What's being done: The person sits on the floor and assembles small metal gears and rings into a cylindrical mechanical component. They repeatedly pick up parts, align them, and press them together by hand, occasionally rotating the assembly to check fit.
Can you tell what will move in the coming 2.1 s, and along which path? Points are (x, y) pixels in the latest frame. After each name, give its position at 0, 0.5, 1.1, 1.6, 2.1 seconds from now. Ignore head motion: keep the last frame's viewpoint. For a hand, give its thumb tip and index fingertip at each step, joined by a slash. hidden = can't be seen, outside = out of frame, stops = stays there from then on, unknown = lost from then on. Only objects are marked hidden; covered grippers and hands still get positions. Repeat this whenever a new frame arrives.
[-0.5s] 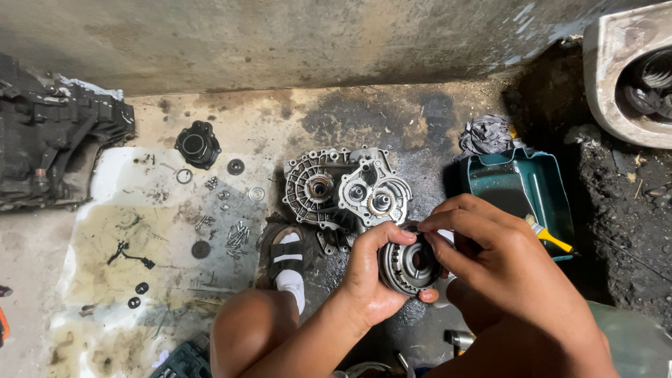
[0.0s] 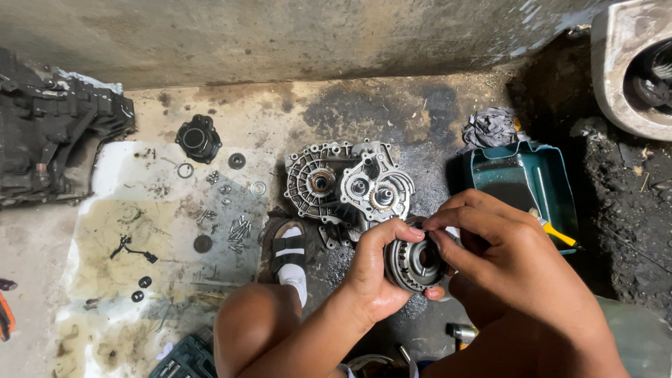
left hand: (411, 231)/(433, 237) (410, 231)/(431, 237) (411, 237)/(437, 247) (404, 236)/(437, 243) (392, 230)/(429, 237)
right hand: (437, 241)/(434, 226) (436, 240)/(434, 223) (448, 242)/(432, 230) (475, 214)/(461, 199) (499, 202)/(483, 170)

